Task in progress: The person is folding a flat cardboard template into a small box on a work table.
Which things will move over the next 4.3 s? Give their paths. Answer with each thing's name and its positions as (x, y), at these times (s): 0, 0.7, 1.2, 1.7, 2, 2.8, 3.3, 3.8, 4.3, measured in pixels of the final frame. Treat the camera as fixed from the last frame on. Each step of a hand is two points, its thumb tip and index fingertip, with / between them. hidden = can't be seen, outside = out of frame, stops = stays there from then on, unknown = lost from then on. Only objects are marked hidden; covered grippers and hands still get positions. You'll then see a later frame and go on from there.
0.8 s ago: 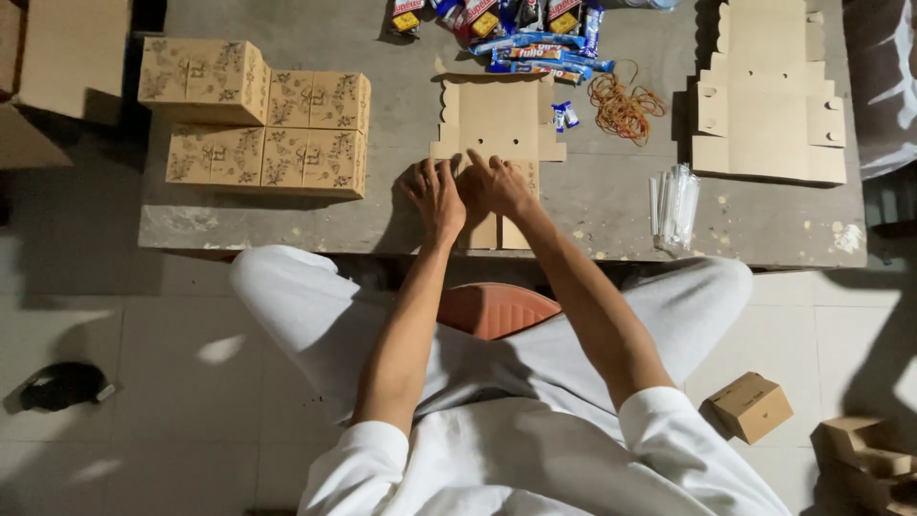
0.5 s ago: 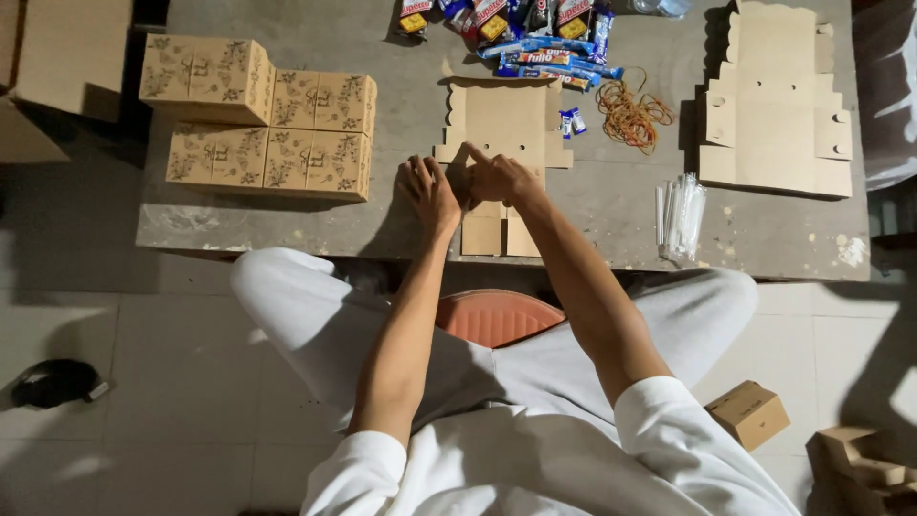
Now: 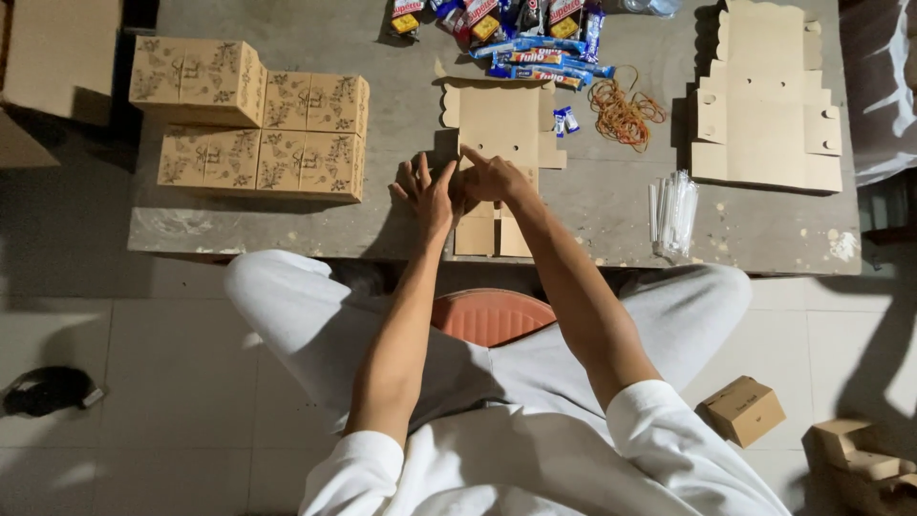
flat brown cardboard box template: (497, 166) (497, 166) (494, 161) (491, 155) (491, 153) (493, 151) (489, 168) (476, 173) (473, 168)
left hand: (445, 192)/(456, 162) (456, 193)/(456, 172) (456, 182)/(452, 158) (449, 160)/(451, 129) (450, 148)/(450, 122) (452, 173)/(451, 147) (500, 162)/(497, 162) (505, 193)/(509, 160) (503, 188)/(507, 157)
right hand: (470, 187)/(458, 150) (476, 194)/(471, 141) (469, 183)/(463, 148) (476, 171)/(461, 141) (476, 164)/(456, 138) (468, 172)/(461, 135) (470, 198)/(462, 187) (552, 187)/(551, 170) (533, 180)/(540, 160)

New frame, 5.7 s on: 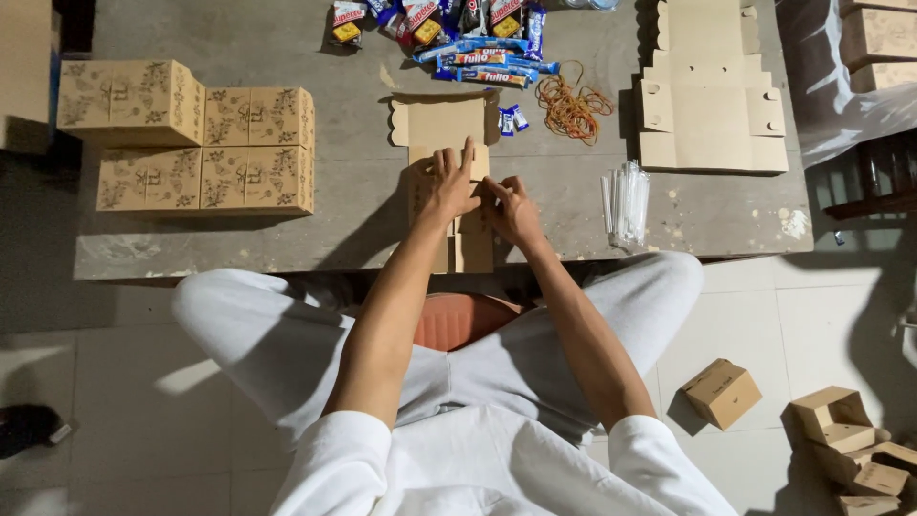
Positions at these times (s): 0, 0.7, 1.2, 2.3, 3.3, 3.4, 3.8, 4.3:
flat brown cardboard box template: (449, 181) (450, 179) (448, 175) (447, 174) (431, 183) (438, 190) (450, 181) (474, 179)
left hand: (476, 196)/(470, 142) (475, 197)/(480, 162) (464, 191)/(478, 159) (462, 192)/(477, 161) (481, 175)/(450, 166) (475, 164)/(452, 164) (453, 189)/(446, 152) (424, 258)/(421, 232)
right hand: (486, 204)/(485, 179) (489, 201)/(486, 171) (484, 178)/(482, 148) (486, 185)/(479, 166) (461, 228)/(463, 220) (453, 239)/(454, 230) (435, 243)/(437, 211) (461, 231)/(462, 213)

